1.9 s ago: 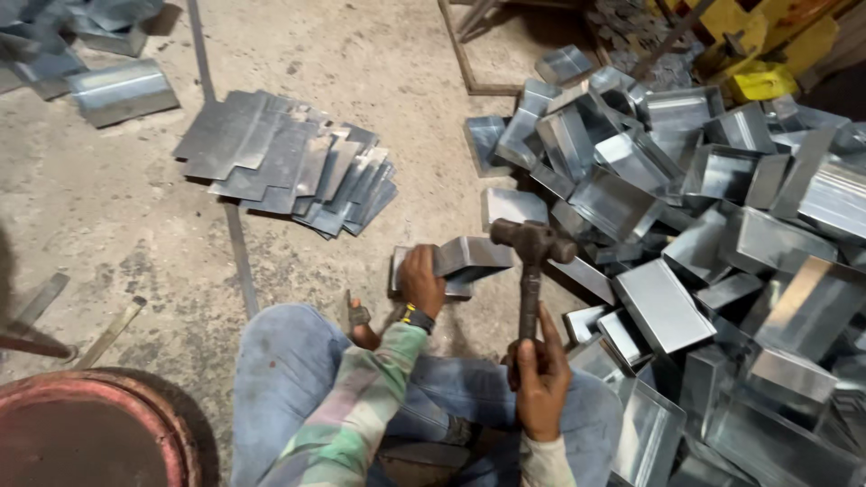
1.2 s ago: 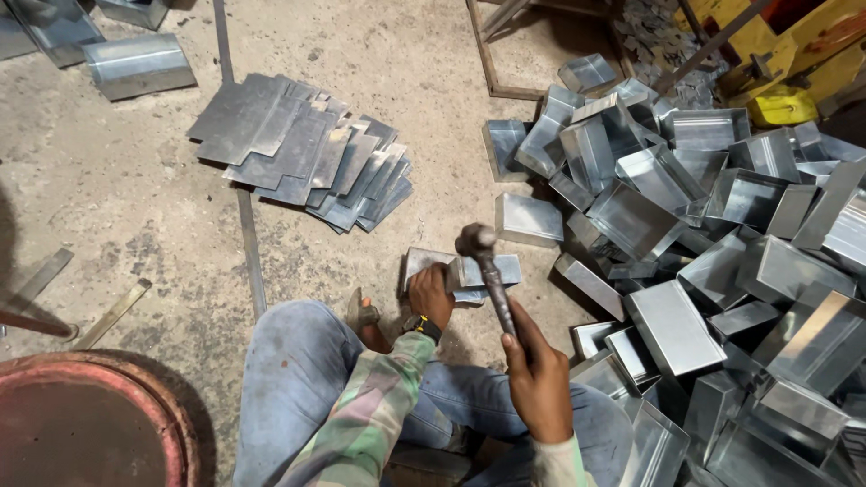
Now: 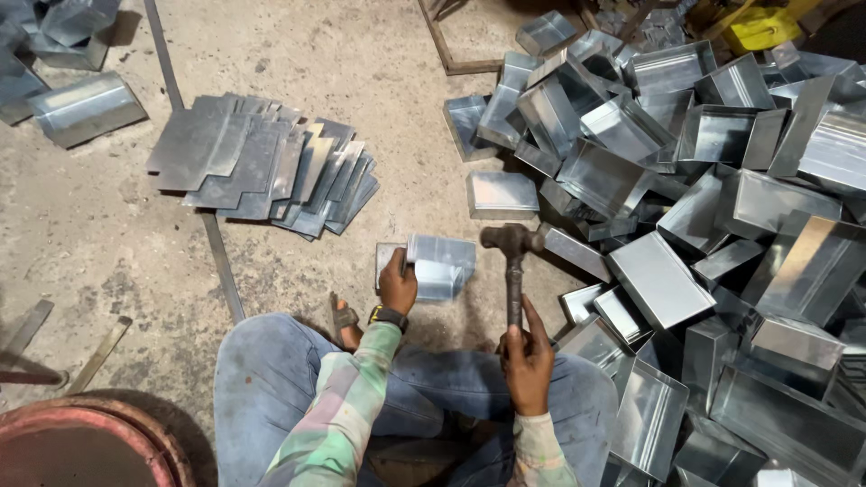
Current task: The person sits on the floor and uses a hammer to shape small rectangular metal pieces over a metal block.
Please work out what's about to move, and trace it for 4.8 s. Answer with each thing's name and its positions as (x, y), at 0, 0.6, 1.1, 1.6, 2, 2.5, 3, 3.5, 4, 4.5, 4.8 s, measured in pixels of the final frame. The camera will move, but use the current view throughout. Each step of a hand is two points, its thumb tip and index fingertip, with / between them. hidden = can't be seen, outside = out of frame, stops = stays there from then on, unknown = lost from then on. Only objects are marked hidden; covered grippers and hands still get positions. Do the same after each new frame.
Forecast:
ball-peen hammer: (514, 277) (544, 272) (520, 277) (526, 283) (513, 277) (514, 288) (430, 277) (419, 278) (435, 285) (432, 285) (417, 292)
folded sheet-metal box piece: (440, 265) (439, 309) (442, 310) (438, 264) (436, 261) (452, 263) (453, 261) (451, 261) (444, 259) (432, 290) (434, 292)
left hand: (413, 265)/(408, 254) (429, 293)/(445, 302) (436, 292)/(449, 302) (431, 270)/(417, 257) (415, 267)/(408, 229) (410, 286)/(396, 258) (412, 283)/(392, 257) (410, 284)/(390, 254) (402, 281)/(381, 251) (395, 294)/(392, 303) (393, 295)/(389, 303)
right hand: (509, 327)/(524, 296) (517, 314)/(540, 282) (509, 323)/(528, 292) (525, 325)/(539, 301) (513, 323)/(530, 299) (489, 344)/(517, 311) (447, 314)/(451, 284) (439, 313)/(445, 279) (446, 325)/(453, 292) (437, 331)/(448, 298) (428, 324)/(431, 295)

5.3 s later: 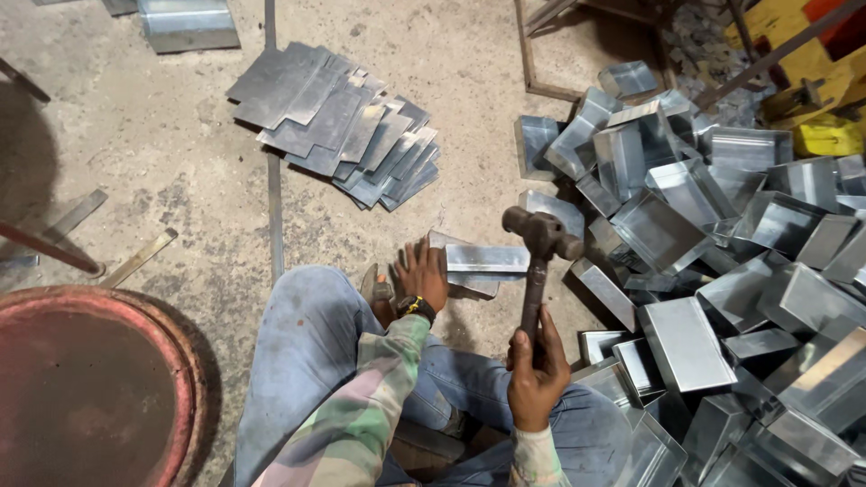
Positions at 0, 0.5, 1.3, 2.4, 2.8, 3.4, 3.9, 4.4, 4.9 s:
ball-peen hammer: (536, 276) (483, 267) (469, 272) (477, 269) (478, 269) (579, 279) (557, 280) (552, 302) (507, 307)
folded sheet-metal box piece: (484, 264) (483, 253) (483, 249) (483, 250) (477, 245) (462, 249) (466, 256) (432, 192) outside
left hand: (442, 271)/(436, 252) (436, 257)/(430, 239) (435, 262)/(427, 237) (437, 258)/(430, 235) (430, 254)/(418, 231) (494, 258)/(489, 239) (487, 265)/(496, 234) (422, 172)/(410, 173) (312, 124)/(312, 125)
right hand: (520, 334)/(544, 306) (493, 309)/(499, 283) (482, 319)/(486, 293) (486, 319)/(492, 291) (484, 317)/(494, 291) (561, 324)/(583, 304) (544, 322)/(563, 305) (541, 328)/(554, 318) (504, 327)/(512, 312)

